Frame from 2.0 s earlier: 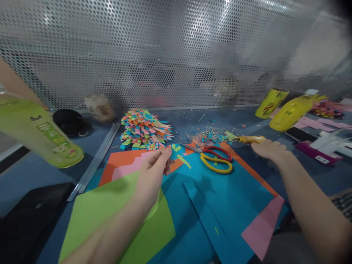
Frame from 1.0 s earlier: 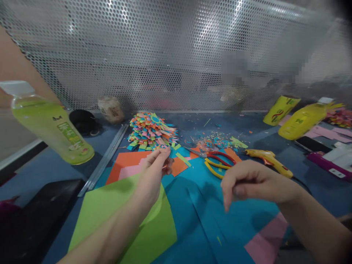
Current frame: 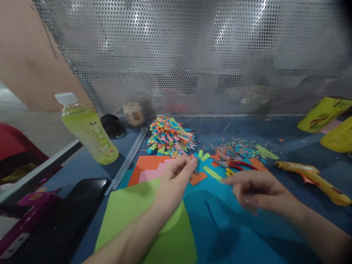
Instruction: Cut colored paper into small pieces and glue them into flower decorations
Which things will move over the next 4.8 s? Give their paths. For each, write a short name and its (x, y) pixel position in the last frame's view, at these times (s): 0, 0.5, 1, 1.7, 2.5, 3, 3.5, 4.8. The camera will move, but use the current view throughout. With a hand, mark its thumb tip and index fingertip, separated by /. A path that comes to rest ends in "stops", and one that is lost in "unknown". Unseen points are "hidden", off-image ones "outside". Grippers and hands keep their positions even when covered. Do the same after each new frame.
small green paper strip: (213, 174) (213, 174) (213, 174) (232, 192) (241, 199) (237, 194) (238, 191) (232, 190)
blue paper flower with orange center: hidden hidden hidden (210, 182) (217, 189) (214, 187) (215, 187) (219, 191)
left hand: (197, 158)/(194, 174) (195, 157)/(194, 171) (195, 159)/(194, 173) (212, 170)/(206, 189) (217, 177)/(211, 195) (215, 173)/(209, 192) (217, 176)/(210, 195) (219, 179)/(214, 195)
right hand: (236, 198)/(221, 183) (224, 197)/(218, 197) unknown

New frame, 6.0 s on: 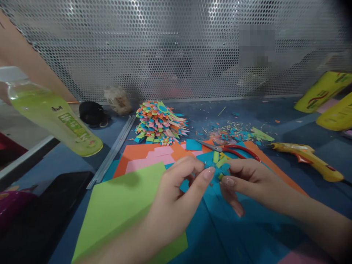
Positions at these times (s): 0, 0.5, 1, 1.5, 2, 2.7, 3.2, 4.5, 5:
small green paper strip: (221, 177) (223, 179) (223, 180) (225, 182) (226, 179) (227, 175) (228, 176) (227, 174) hidden
blue paper flower with orange center: (211, 181) (211, 181) (217, 179) (219, 180) (212, 179) (214, 177) (215, 177) (215, 175) hidden
left hand: (212, 170)/(204, 190) (212, 170)/(205, 189) (216, 178)/(208, 195) (215, 176)/(207, 193) (204, 196)/(204, 195) (206, 178)/(210, 161) (207, 174)/(210, 165) (208, 176)/(210, 169) (209, 180)/(206, 158)
right hand: (220, 180)/(230, 196) (225, 183)/(229, 196) (217, 182)/(228, 195) (224, 180)/(227, 192) (216, 171)/(230, 186) (222, 182)/(222, 190) (223, 179)/(222, 187) (228, 176)/(222, 180) (233, 192)/(219, 181)

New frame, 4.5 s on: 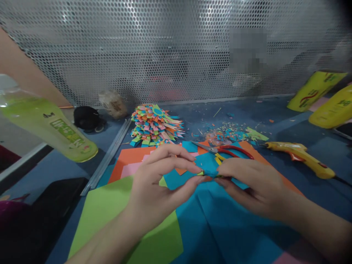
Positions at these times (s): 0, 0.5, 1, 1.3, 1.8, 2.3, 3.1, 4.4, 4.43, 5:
blue paper flower with orange center: (207, 177) hidden hidden hidden hidden hidden (201, 182) (202, 174) stops
left hand: (201, 179)/(202, 172) (202, 183)/(199, 160) (200, 188)/(199, 161) (197, 184)/(199, 160) (197, 174)/(197, 160) (201, 184)/(197, 161) (189, 162)/(193, 161) (200, 165)/(191, 154) (199, 165)/(191, 155) (191, 164)/(188, 152)
right hand: (220, 179)/(216, 183) (226, 194)/(212, 183) (226, 197)/(212, 185) (226, 194)/(212, 185) (225, 197)/(212, 187) (222, 205)/(209, 191) (215, 186)/(213, 193) (209, 172)/(214, 182) (209, 172)/(214, 182) (209, 169)/(216, 181)

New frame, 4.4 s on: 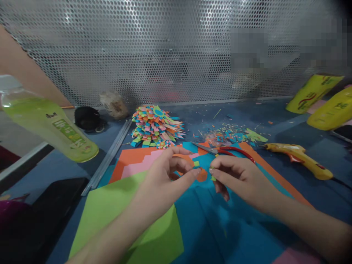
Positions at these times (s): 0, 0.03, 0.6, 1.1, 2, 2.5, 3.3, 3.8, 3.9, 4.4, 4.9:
left hand: (200, 166)/(191, 155) (200, 166)/(191, 155) (191, 164)/(188, 153) (194, 165)/(190, 153) (189, 166)/(188, 142) (198, 167)/(190, 149) (189, 167)/(188, 156) (190, 166)/(185, 146) (191, 166)/(186, 147) (195, 165)/(191, 154) (198, 168)/(192, 156)
right hand: (209, 173)/(214, 182) (209, 172)/(214, 182) (209, 169)/(216, 182) (210, 170)/(215, 182) (213, 165)/(217, 176) (212, 170)/(215, 183) (213, 168)/(217, 180) (213, 165)/(217, 176) (213, 167)/(216, 177) (212, 168)/(215, 181) (209, 166)/(212, 174)

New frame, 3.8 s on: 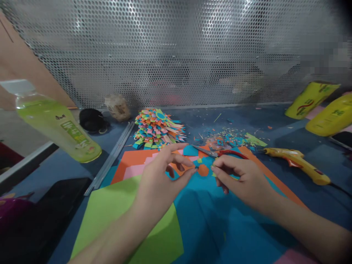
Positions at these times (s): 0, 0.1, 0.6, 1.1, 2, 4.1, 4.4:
blue paper flower with orange center: (203, 170) (202, 172) (201, 174) (201, 171) outside (200, 215) (203, 223)
left hand: (192, 168)/(187, 148) (192, 168)/(188, 150) (196, 167)/(192, 156) (199, 170)/(193, 158) outside/(215, 245) (202, 221)/(196, 195) (204, 233)/(200, 201)
right hand: (214, 168)/(217, 178) (214, 169)/(216, 179) (213, 171)/(216, 183) (210, 168)/(213, 176) (210, 176)/(197, 172) outside (274, 263)/(243, 252)

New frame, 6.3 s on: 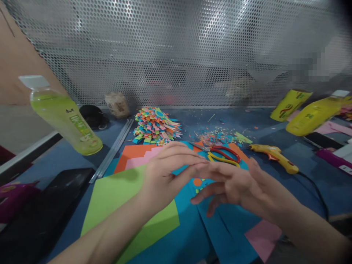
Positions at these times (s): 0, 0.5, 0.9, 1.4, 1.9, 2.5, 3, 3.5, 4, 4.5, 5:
left hand: (200, 165)/(205, 167) (198, 173)/(203, 175) (181, 146)/(184, 151) (171, 132)/(172, 135) (217, 178)/(212, 169) (207, 162)/(202, 152) (200, 162)/(195, 146) (194, 155)/(187, 142) (133, 111)/(124, 112) (188, 150)/(183, 144) (196, 163)/(183, 117)
right hand: (241, 156)/(198, 170) (231, 153)/(219, 169) (220, 162)/(215, 169) (215, 179)/(230, 176) (213, 182)/(216, 177) (206, 182)/(201, 155) (202, 185)/(198, 163) (235, 173)/(220, 166) (239, 182)/(229, 179) (210, 182)/(201, 162) (198, 161)/(195, 165)

